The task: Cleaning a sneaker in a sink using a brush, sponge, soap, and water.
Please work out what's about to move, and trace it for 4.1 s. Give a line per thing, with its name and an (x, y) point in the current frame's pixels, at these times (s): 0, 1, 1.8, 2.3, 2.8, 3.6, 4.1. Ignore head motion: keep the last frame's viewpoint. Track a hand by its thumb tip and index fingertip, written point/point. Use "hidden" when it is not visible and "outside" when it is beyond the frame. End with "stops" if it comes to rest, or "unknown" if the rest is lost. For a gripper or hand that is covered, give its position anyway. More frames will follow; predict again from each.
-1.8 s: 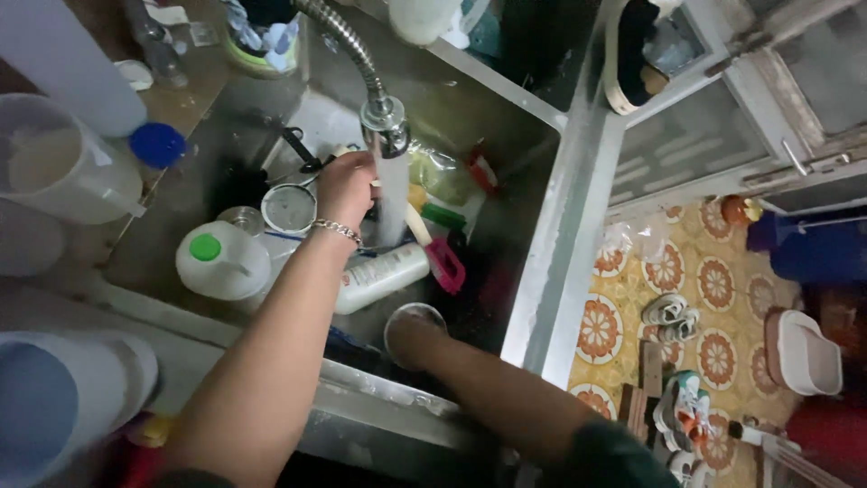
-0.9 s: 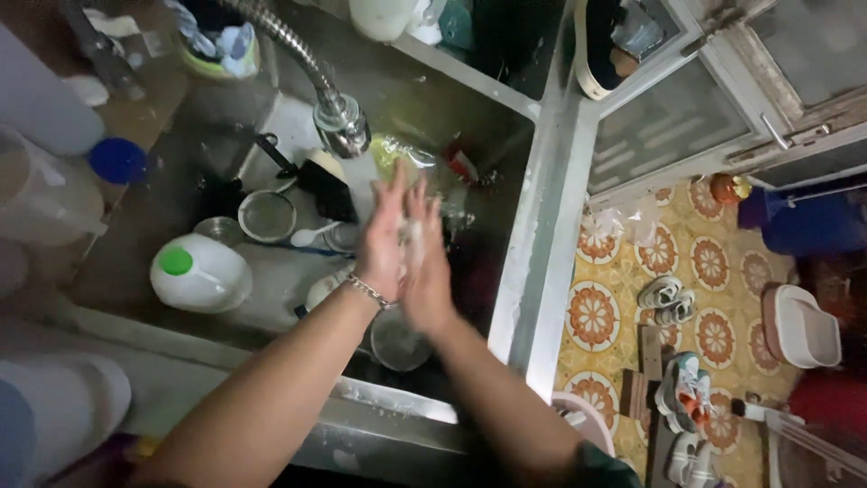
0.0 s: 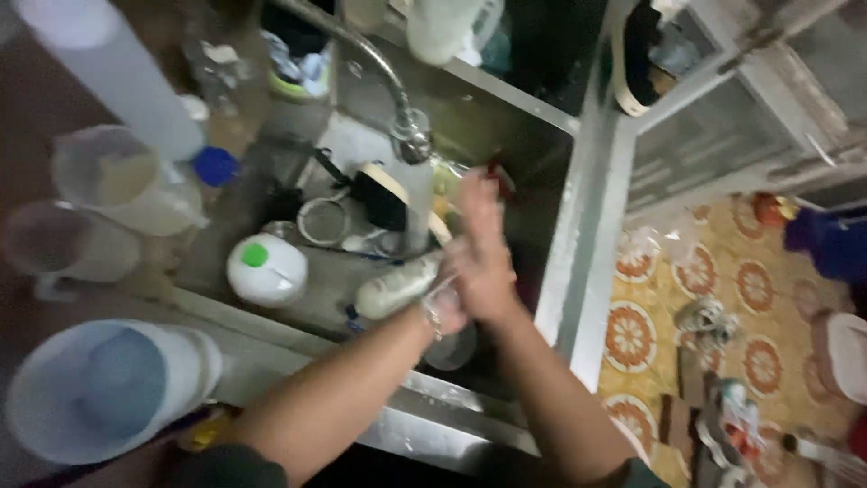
cream shoelace bundle: hidden hidden hidden hidden (418, 215) (429, 194) (426, 190)
left hand: (428, 197)/(456, 181) (453, 211)/(486, 210) (436, 220)/(461, 201) (400, 184)/(449, 193) (389, 165)/(396, 172) (391, 150)/(415, 150) (404, 170)/(427, 149)
right hand: (443, 252)/(449, 197) (435, 269)/(447, 209) (431, 263)/(450, 205) (470, 217)/(469, 192) (441, 162)/(434, 196) (468, 148)/(414, 154) (465, 170)/(479, 119)

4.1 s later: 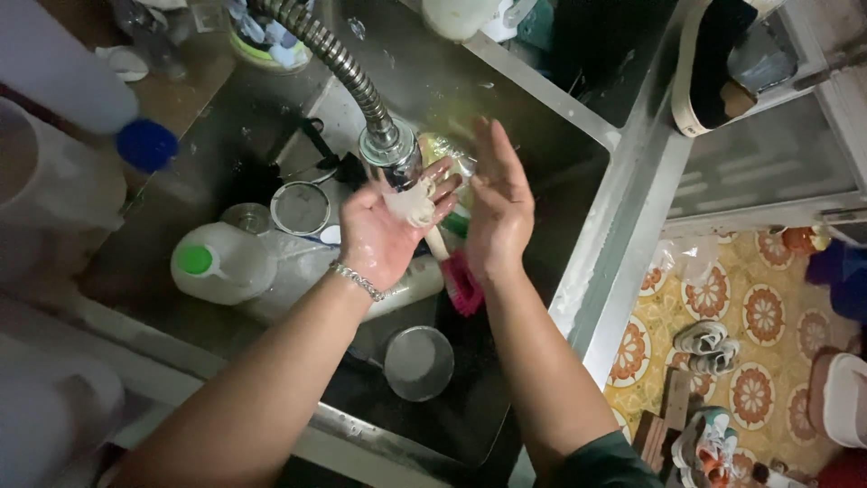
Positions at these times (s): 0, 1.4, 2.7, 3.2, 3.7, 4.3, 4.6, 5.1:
cream shoelace bundle: (417, 205) (470, 215) hidden hidden hidden hidden hidden hidden
clear bottle of yellow dish soap: (448, 160) (448, 160) (448, 160) (448, 160) (443, 169) (554, 257) (527, 440) (488, 463)
left hand: (391, 178)/(425, 153) (427, 188)/(439, 180) (376, 161)/(385, 146) (379, 168)/(376, 161) (381, 172)/(382, 175) (489, 262)/(471, 212) (490, 360)/(481, 343) (486, 428)/(472, 387)
right hand: (467, 188)/(495, 127) (540, 200)/(502, 191) (413, 356)/(413, 332) (485, 214)/(490, 195) (467, 181)/(478, 185) (548, 222)/(632, 180) (504, 341)/(581, 312) (462, 352)/(528, 348)

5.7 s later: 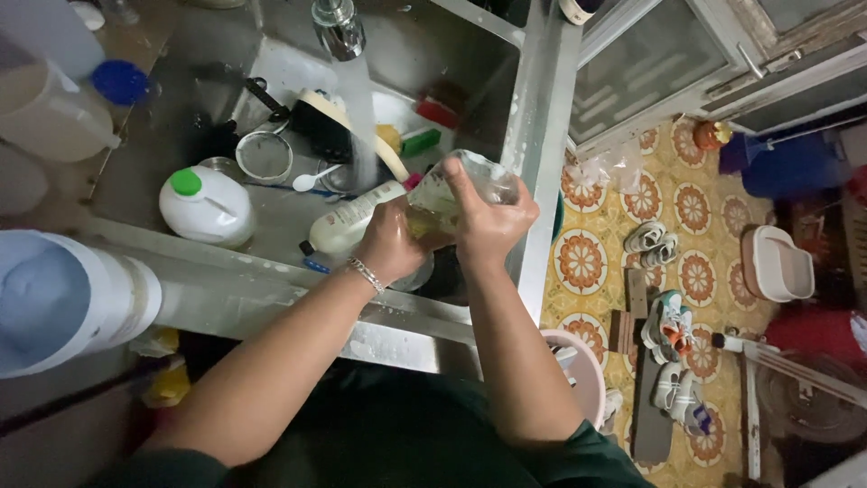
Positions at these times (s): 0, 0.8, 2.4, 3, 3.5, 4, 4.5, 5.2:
clear bottle of yellow dish soap: (454, 198) (450, 195) (341, 163) (352, 154) stops
flexible chrome faucet with spray head: (337, 26) (337, 26) (337, 26) (375, 47) (347, 131) (337, 137) (359, 82) (357, 74)
left hand: (464, 225)/(435, 215) (457, 226)/(428, 210) (325, 145)/(322, 165) outside/(375, 13) (354, 92)/(358, 102) (341, 111)/(347, 115) (363, 61)/(362, 58) (404, 165)/(402, 168)
right hand: (445, 162)/(475, 181) (437, 161)/(469, 187) (405, 277)/(408, 275) (402, 254)/(406, 256) (407, 264)/(399, 247) (379, 223)/(392, 231) (395, 209)/(398, 230) (436, 182)/(417, 209)

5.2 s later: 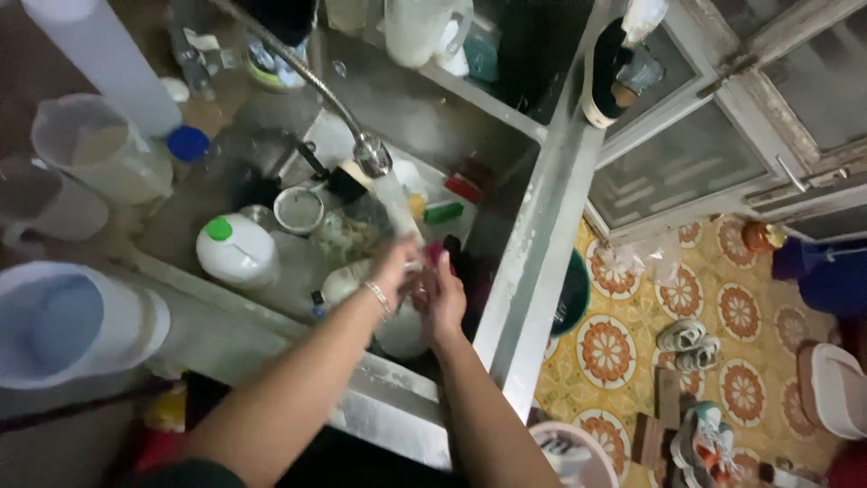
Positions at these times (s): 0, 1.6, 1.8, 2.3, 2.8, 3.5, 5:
cream shoelace bundle: hidden hidden hidden hidden (436, 234) (415, 268) hidden
left hand: (416, 234)/(416, 236) (439, 240)/(468, 234) (443, 250)/(475, 251) (409, 213)/(447, 209) (436, 204)/(452, 199) (412, 219)/(456, 214) (392, 176)/(386, 173)
right hand: (442, 254)/(421, 277) (390, 247)/(397, 205) (434, 234)/(436, 189) (425, 243)/(443, 195) (441, 225)/(439, 187) (412, 238)/(422, 195) (381, 188)/(380, 195)

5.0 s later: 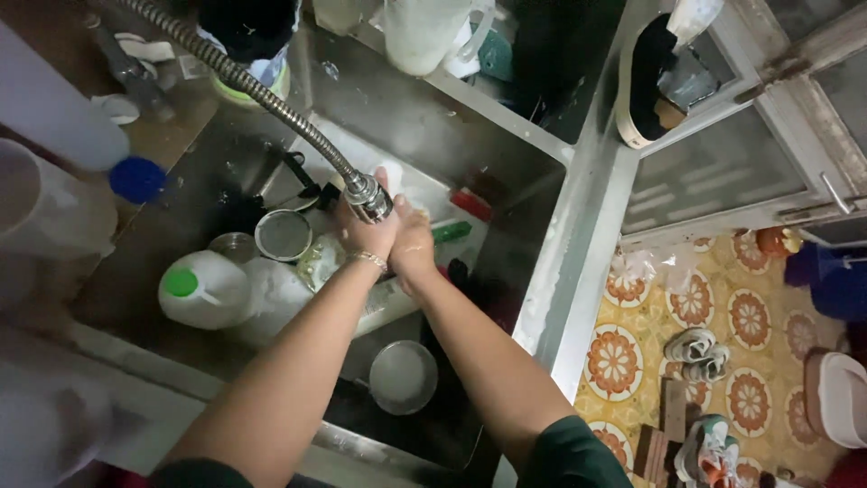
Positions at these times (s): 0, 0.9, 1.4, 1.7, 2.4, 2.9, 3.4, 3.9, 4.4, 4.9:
left hand: (391, 192)/(384, 188) (370, 198)/(375, 201) (372, 205)/(380, 211) (367, 204)/(380, 210) (368, 210)/(387, 214) (373, 206)/(391, 206) (372, 207)/(392, 206) (369, 204)/(391, 202) (401, 206)/(402, 201) (389, 203)/(404, 204)
right hand: (378, 212)/(377, 217) (404, 178)/(383, 192) (397, 175)/(390, 216) (394, 218)/(387, 202) (393, 198)/(384, 198) (390, 209)/(381, 199) (388, 198)/(390, 192) (391, 228)/(392, 235) (410, 199)/(403, 199) (389, 198)/(385, 192)

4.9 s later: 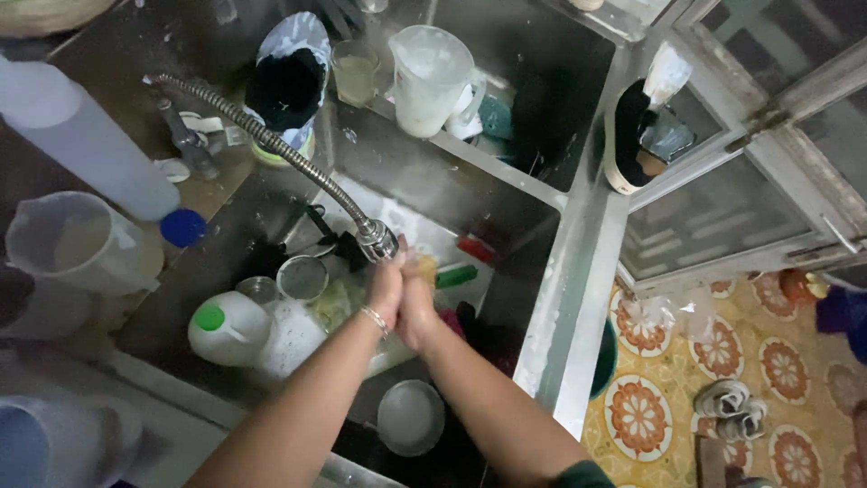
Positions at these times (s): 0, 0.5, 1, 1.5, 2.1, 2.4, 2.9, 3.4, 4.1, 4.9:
cream shoelace bundle: hidden hidden hidden (396, 278) (391, 275) (396, 279) (411, 268) (419, 263) (416, 272) (397, 277)
left hand: (400, 253)/(413, 254) (387, 263)/(408, 269) (361, 252)/(390, 262) (341, 251)/(379, 264) (340, 244)/(380, 249) (375, 250)/(399, 245) (403, 260)/(405, 265) (404, 245)/(406, 239) (405, 250)/(414, 246) (340, 255)/(330, 241)
right hand: (399, 249)/(396, 244) (408, 253)/(412, 228) (394, 256)/(395, 233) (407, 268)/(391, 271) (415, 259)/(395, 254) (414, 236)/(394, 245) (437, 240)/(427, 230) (430, 240)/(416, 233) (424, 240)/(411, 239) (406, 243)/(396, 230)

